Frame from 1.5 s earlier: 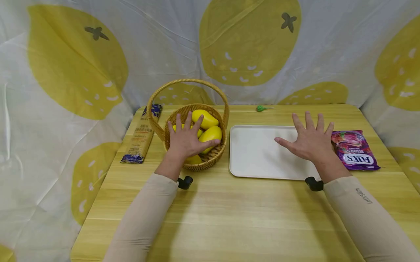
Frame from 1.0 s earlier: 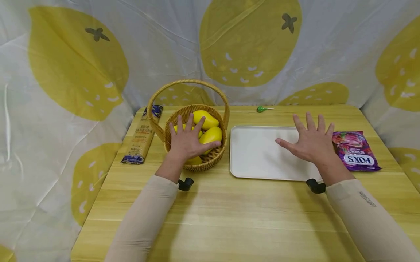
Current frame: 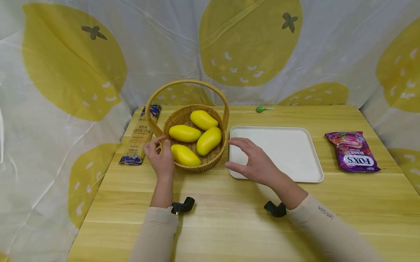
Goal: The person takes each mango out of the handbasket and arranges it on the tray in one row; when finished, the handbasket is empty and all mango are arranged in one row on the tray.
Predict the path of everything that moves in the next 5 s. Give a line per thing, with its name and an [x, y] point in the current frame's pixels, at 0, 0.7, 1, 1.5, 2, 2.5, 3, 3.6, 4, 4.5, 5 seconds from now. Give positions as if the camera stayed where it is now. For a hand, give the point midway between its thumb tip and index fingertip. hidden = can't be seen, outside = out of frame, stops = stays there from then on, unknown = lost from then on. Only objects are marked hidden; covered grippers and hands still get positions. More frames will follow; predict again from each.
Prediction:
yellow mango: [185, 155] [185, 155] [180, 151] [181, 151] [181, 152] [181, 152] [184, 147] [198, 139] [208, 156] [241, 147] [241, 144]
right hand: [223, 153] [172, 147] [170, 149] [171, 150] [171, 151] [173, 152] [176, 141] [191, 135] [200, 150] [232, 138] [238, 132]

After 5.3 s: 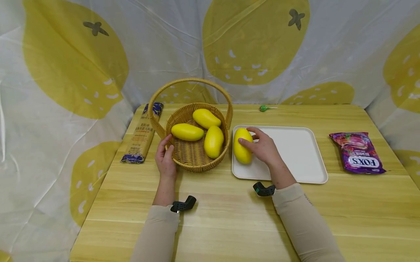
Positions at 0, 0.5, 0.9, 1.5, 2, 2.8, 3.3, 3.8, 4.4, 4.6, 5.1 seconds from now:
yellow mango: [213, 142] [213, 142] [213, 142] [213, 142] [213, 142] [213, 142] [204, 145] [203, 147] stops
right hand: [239, 134] [238, 136] [238, 136] [239, 137] [236, 132] [198, 146] [195, 146] [195, 149] [196, 151] [196, 151] [193, 147]

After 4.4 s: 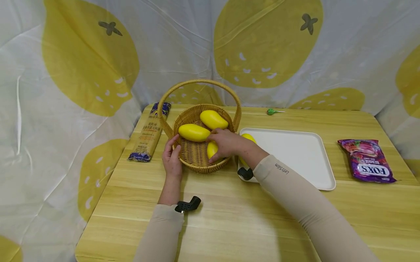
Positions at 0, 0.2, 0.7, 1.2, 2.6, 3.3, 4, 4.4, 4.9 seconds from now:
yellow mango: [214, 148] [214, 148] [212, 148] [211, 146] [267, 150] stops
right hand: [203, 152] [203, 152] [201, 148] [200, 146] [259, 139] [261, 140] [261, 141] [262, 141] [246, 140]

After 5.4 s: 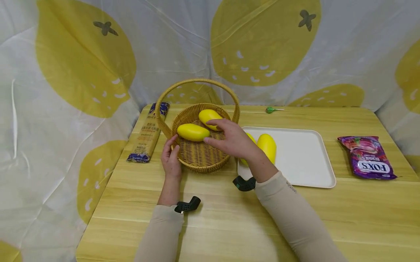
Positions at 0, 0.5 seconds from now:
right hand: [201, 132] [180, 125]

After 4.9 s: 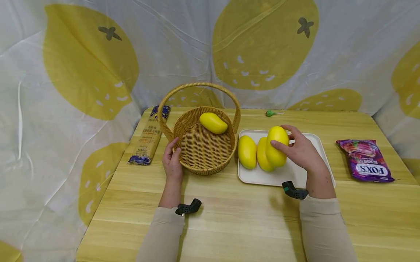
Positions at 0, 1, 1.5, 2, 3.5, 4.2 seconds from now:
yellow mango: [277, 146] [287, 153] stops
right hand: [272, 134] [284, 140] [284, 143] [285, 143] [222, 139] [195, 121]

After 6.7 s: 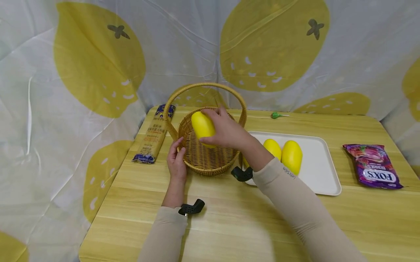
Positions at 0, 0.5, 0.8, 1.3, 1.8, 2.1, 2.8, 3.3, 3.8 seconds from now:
yellow mango: hidden [231, 151] [262, 150] [300, 144] [315, 150] [316, 155] [314, 160] stops

